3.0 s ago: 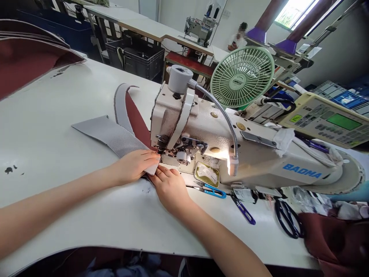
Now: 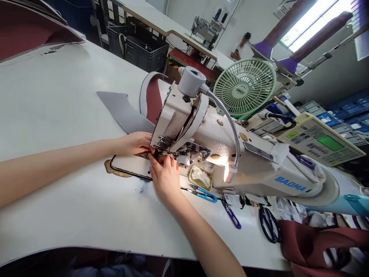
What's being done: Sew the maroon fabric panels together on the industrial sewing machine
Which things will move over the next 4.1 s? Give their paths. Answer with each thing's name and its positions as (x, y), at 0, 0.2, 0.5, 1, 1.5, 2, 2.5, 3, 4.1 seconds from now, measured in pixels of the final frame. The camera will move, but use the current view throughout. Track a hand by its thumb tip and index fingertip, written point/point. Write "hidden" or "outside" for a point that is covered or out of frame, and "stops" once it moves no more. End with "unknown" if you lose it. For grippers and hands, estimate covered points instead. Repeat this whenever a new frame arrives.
grey-backed fabric strip: (125, 114) (124, 112) (122, 111) (124, 111) (124, 111) (124, 113) (122, 110) (123, 117) (90, 141)
curved maroon fabric panel: (152, 96) (154, 97) (153, 95) (155, 95) (155, 95) (154, 93) (156, 89) (143, 113) (121, 117)
left hand: (153, 149)/(155, 154) (154, 148)/(156, 152) (155, 151)/(155, 152) (154, 148)/(149, 153) (152, 148)/(150, 153) (149, 148)/(147, 154) (149, 148)/(150, 151) (142, 152)/(147, 152) (129, 179)/(137, 177)
right hand: (152, 167)/(150, 155) (152, 167)/(149, 156) (153, 169)/(149, 159) (153, 169)/(149, 159) (153, 169)/(149, 159) (152, 169)/(149, 159) (190, 160)/(187, 158) (193, 159)/(191, 154) (160, 175)/(151, 170)

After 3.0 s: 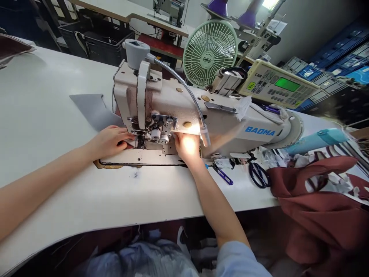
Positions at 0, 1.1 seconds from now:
grey-backed fabric strip: (96, 112) (69, 141)
curved maroon fabric panel: (115, 104) (93, 112)
left hand: (127, 141)/(133, 141) (121, 167)/(128, 163)
right hand: (178, 136)/(176, 132) (149, 156)/(140, 154)

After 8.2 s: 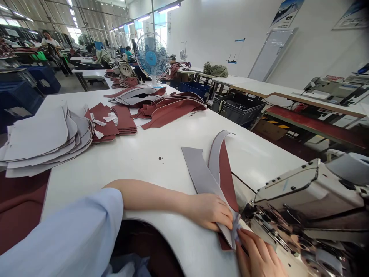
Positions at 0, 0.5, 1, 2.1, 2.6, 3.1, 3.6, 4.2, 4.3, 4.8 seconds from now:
grey-backed fabric strip: (203, 178) (203, 180) (201, 179) (206, 178) (204, 178) (202, 178) (202, 177) (214, 173) stops
curved maroon fabric panel: (224, 169) (223, 170) (227, 170) (231, 171) (230, 171) (227, 170) (229, 170) (241, 167) (243, 167) (243, 164)
left hand: (224, 231)/(229, 233) (221, 230)/(227, 233) (219, 225)/(228, 234) (213, 226)/(230, 244) (213, 231)/(226, 244) (211, 232)/(221, 244) (210, 230)/(232, 238) (228, 219)/(244, 225) (229, 219)/(245, 225) (229, 216)/(242, 223)

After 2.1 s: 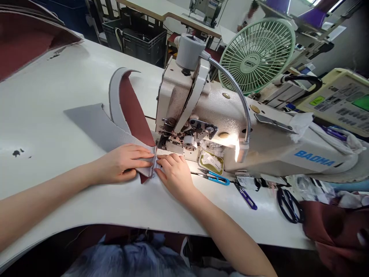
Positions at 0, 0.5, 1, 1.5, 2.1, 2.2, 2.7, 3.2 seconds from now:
grey-backed fabric strip: (105, 131) (102, 132) (102, 133) (99, 132) (118, 120) (119, 118) (117, 116) (120, 115)
curved maroon fabric panel: (130, 108) (129, 108) (127, 109) (128, 108) (142, 98) (143, 97) (141, 94) (145, 95)
left hand: (135, 166)/(153, 167) (137, 169)/(152, 169) (136, 172)/(147, 172) (135, 171)/(153, 162) (149, 151)/(162, 146) (150, 150)/(163, 146) (150, 148)/(160, 146) (149, 147)/(159, 146)
right hand: (156, 168)/(157, 164) (156, 167)/(157, 162) (163, 169)/(154, 168) (159, 171)/(151, 167) (167, 158)/(161, 149) (167, 158)/(161, 149) (164, 159)/(159, 153) (162, 161)/(158, 155)

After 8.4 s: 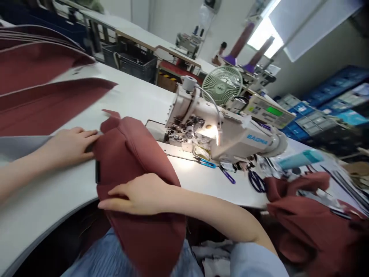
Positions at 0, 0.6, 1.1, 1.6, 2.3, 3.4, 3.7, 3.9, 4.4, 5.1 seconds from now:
grey-backed fabric strip: (20, 146) outside (84, 142) (80, 130) (86, 139) (108, 136) (109, 136) (110, 135) (105, 136) (111, 136)
curved maroon fabric panel: (49, 106) (64, 99) (60, 109) (71, 103) stops
large sewn maroon panel: (138, 181) (148, 158) (125, 170) (105, 178) (122, 170) (135, 167) (135, 167) (135, 167) (135, 169) (140, 169)
left hand: (96, 150)/(101, 140) (62, 101)/(65, 95) (135, 140)/(141, 135) (141, 147)/(151, 137) (145, 137)/(151, 130) (153, 147)/(164, 142) (152, 145)/(164, 141) (153, 144)/(164, 141) (156, 144)/(164, 141) (160, 145)/(167, 141)
right hand: (105, 201)/(112, 193) (120, 154)/(123, 135) (121, 159)/(121, 149) (90, 199)/(97, 175) (147, 164)/(141, 155) (159, 161)/(153, 153) (158, 161)/(154, 154) (159, 160)/(154, 154) (163, 161)/(156, 155) (168, 160)/(162, 154)

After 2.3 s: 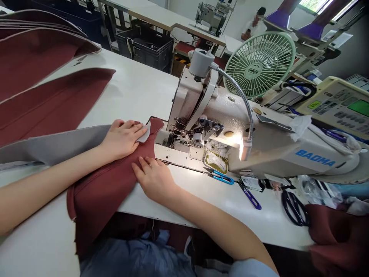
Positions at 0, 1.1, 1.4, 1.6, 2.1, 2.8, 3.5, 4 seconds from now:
grey-backed fabric strip: (61, 146) (85, 144) (87, 143) (88, 142) (83, 142) (91, 143) (97, 141) (102, 139)
large sewn maroon panel: (107, 185) (120, 182) (120, 182) (121, 183) (122, 184) (129, 184) (132, 182) (130, 186)
left hand: (141, 141)/(150, 131) (150, 154)/(165, 148) (149, 151)/(164, 147) (150, 150)/(165, 146) (154, 150)/(165, 146) (160, 151)/(170, 146) (160, 150)/(169, 145) (166, 150)/(166, 153)
right hand: (139, 176)/(133, 164) (155, 173)/(149, 162) (155, 173)/(150, 163) (155, 172)/(150, 163) (161, 173)/(153, 164) (168, 171)/(161, 163) (170, 168)/(164, 159) (165, 172)/(158, 164)

